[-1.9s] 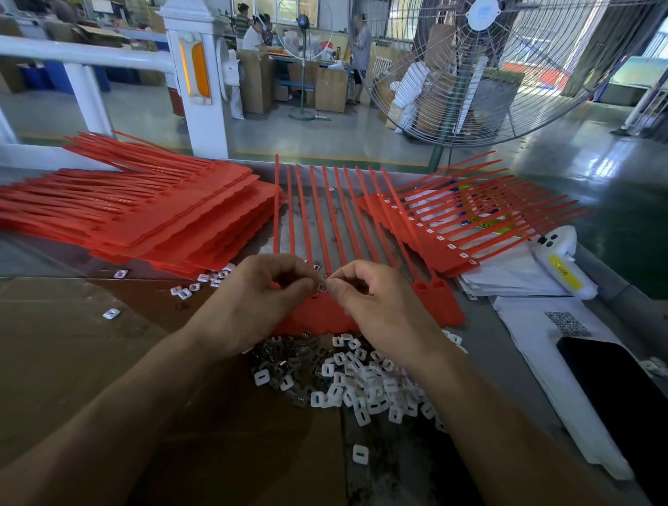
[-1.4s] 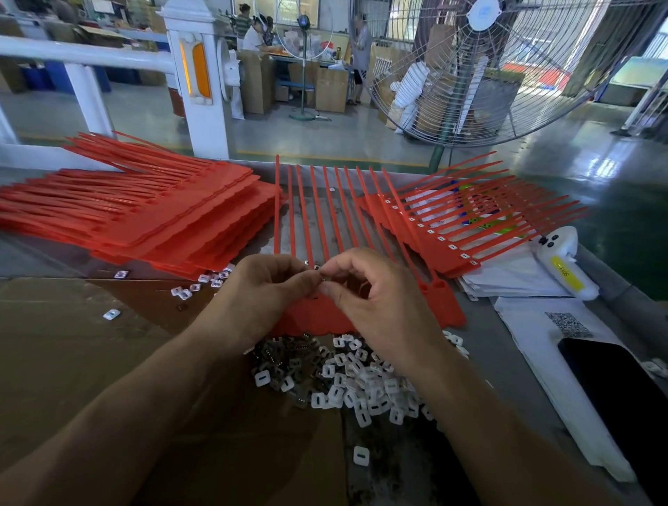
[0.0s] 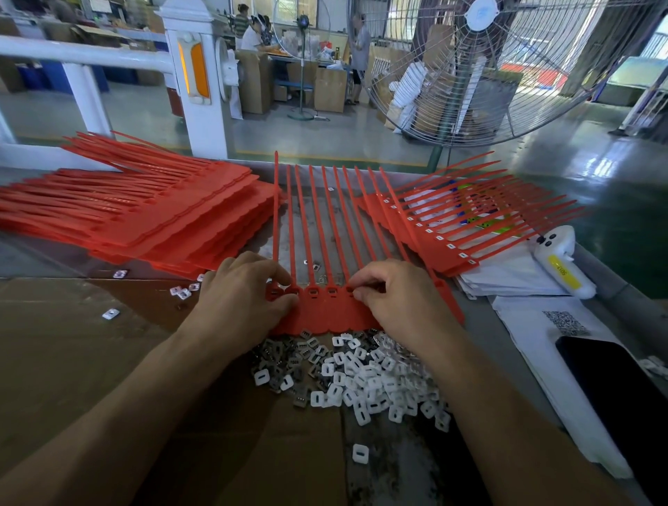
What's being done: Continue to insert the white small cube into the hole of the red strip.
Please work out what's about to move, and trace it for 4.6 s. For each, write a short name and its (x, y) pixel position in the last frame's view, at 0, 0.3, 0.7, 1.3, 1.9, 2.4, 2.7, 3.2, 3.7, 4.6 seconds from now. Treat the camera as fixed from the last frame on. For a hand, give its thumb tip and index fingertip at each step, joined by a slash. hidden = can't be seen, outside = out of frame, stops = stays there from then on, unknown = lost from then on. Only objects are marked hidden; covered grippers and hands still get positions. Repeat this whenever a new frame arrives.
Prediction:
small metal clip: hidden hidden hidden (322, 280) (316, 265) hidden hidden hidden hidden hidden
small metal clip: hidden hidden hidden hidden hidden hidden hidden (317, 345) (333, 278) (329, 280)
left hand: (299, 292)/(294, 278) (298, 291)/(293, 275) (297, 290)/(293, 277) (311, 273)/(313, 278) (318, 267)/(317, 286) (305, 264)/(303, 281) (308, 269)/(307, 284) (309, 270)/(308, 286) (324, 278)/(325, 289) (330, 293)/(334, 285)
right hand: (354, 288)/(345, 282) (303, 320)/(307, 317) (300, 325)/(301, 324) (327, 285)/(329, 282) (324, 276)/(320, 269) (310, 345)/(310, 337) (316, 342)/(319, 340) (316, 346)/(323, 340) (337, 274)/(332, 274) (333, 278)/(325, 263)

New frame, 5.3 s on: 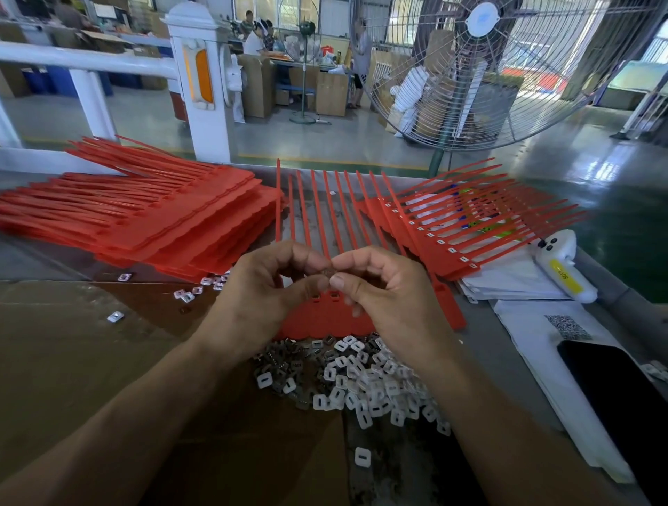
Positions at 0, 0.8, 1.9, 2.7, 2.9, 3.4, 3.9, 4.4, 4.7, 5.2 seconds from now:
small metal clip: (328, 273) (367, 279) hidden hidden hidden hidden hidden hidden hidden hidden
small metal clip: hidden (325, 304) hidden (317, 272) (318, 274) (321, 282) (360, 277) (377, 288) (369, 293) hidden
left hand: (329, 282)/(329, 273) (300, 280)/(307, 274) (303, 286)/(310, 283) (318, 274)/(323, 282) (318, 269)/(321, 284) (316, 278)/(318, 293) (315, 293)/(313, 274) (316, 303)/(311, 272) stops
right hand: (333, 276)/(331, 265) (367, 278)/(364, 278) (323, 303)/(325, 298) (324, 278)/(318, 272) (323, 282)/(317, 272) (325, 289)/(315, 279) (359, 279)/(358, 273) (378, 287)/(375, 285) (371, 294)/(368, 287) (377, 291)/(367, 287)

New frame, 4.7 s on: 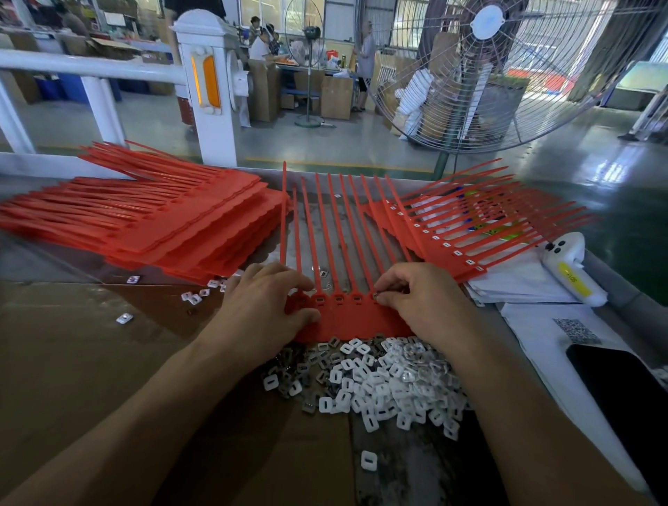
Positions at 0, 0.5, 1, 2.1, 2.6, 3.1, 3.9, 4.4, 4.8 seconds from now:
small metal clip: hidden hidden hidden (334, 286) (352, 274) (393, 292) hidden hidden hidden
left hand: (321, 303)/(316, 274) (323, 305)/(316, 275) (320, 306)/(315, 277) (331, 275)/(336, 291) (329, 271)/(328, 291) (315, 285)/(314, 289) stops
right hand: (376, 296)/(373, 289) (382, 293)/(372, 289) (331, 337)/(326, 329) (334, 291)/(336, 288) (353, 281)/(349, 271) (395, 293)/(390, 288) (399, 287)/(391, 284) (327, 334)/(324, 328) (308, 356)/(304, 348)

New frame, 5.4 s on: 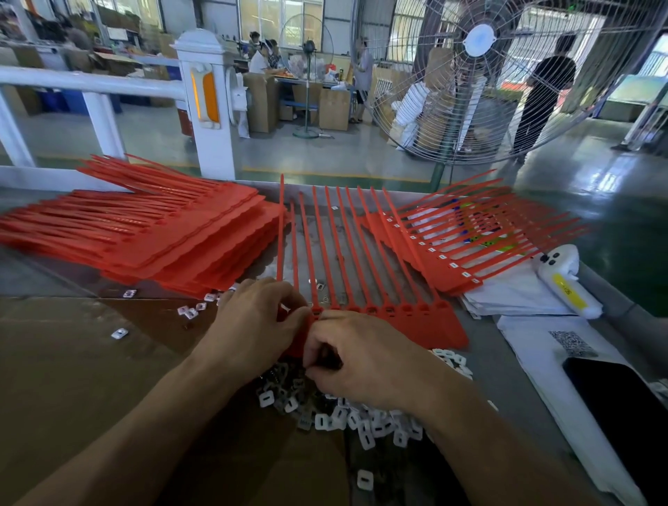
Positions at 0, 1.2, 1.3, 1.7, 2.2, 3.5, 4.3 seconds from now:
small metal clip: hidden hidden hidden (331, 296) (327, 290) (405, 308) hidden
left hand: (309, 301)/(308, 305) (310, 298)/(312, 303) (310, 298)/(312, 304) (328, 301)/(333, 308) (322, 295)/(326, 306) (312, 299)/(314, 303) (309, 299)/(312, 304)
right hand: (307, 370)/(304, 363) (312, 358)/(309, 357) (316, 343)/(313, 345) (335, 297)/(329, 290) (333, 297)/(327, 277) (407, 307)/(404, 303) (338, 342)/(337, 339)

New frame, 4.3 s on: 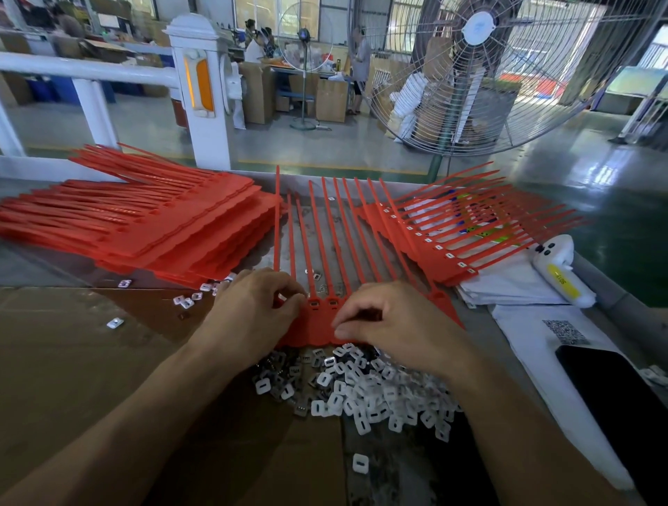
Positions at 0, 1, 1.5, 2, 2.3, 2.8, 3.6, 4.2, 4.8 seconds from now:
small metal clip: hidden (351, 293) (414, 269) (426, 297) (420, 296) hidden hidden hidden hidden
right hand: (334, 331)/(333, 328) (355, 295)/(350, 293) (419, 268)/(412, 268) (427, 285)/(424, 297) (419, 287)/(419, 295) (422, 282)/(422, 291) (306, 364)/(306, 358) (313, 349)/(314, 352) (302, 368)/(297, 365)

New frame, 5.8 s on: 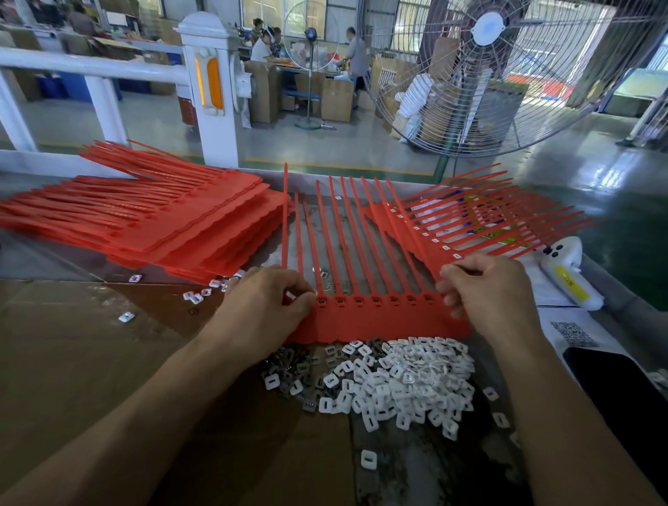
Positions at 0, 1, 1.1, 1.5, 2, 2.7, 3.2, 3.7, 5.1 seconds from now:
small white square plastic insert: hidden hidden hidden hidden hidden (352, 337) (349, 327) (334, 307) hidden
small white square plastic insert: hidden hidden hidden hidden hidden hidden hidden (351, 323) (348, 287)
left hand: (315, 287)/(316, 293) (316, 290)/(315, 297) (314, 289)/(314, 296) (315, 288)/(315, 293) (316, 288)/(316, 293) (326, 300)/(334, 298) (347, 328)/(354, 319) (337, 318)/(336, 307) (287, 295)/(290, 289)
right hand: (448, 266)/(442, 271) (438, 289)/(443, 292) (440, 287)/(443, 291) (400, 330)/(412, 323) (385, 376)/(381, 342) (354, 338)/(354, 335) (350, 328)/(351, 324) (352, 320)/(351, 320) (352, 282)/(343, 286)

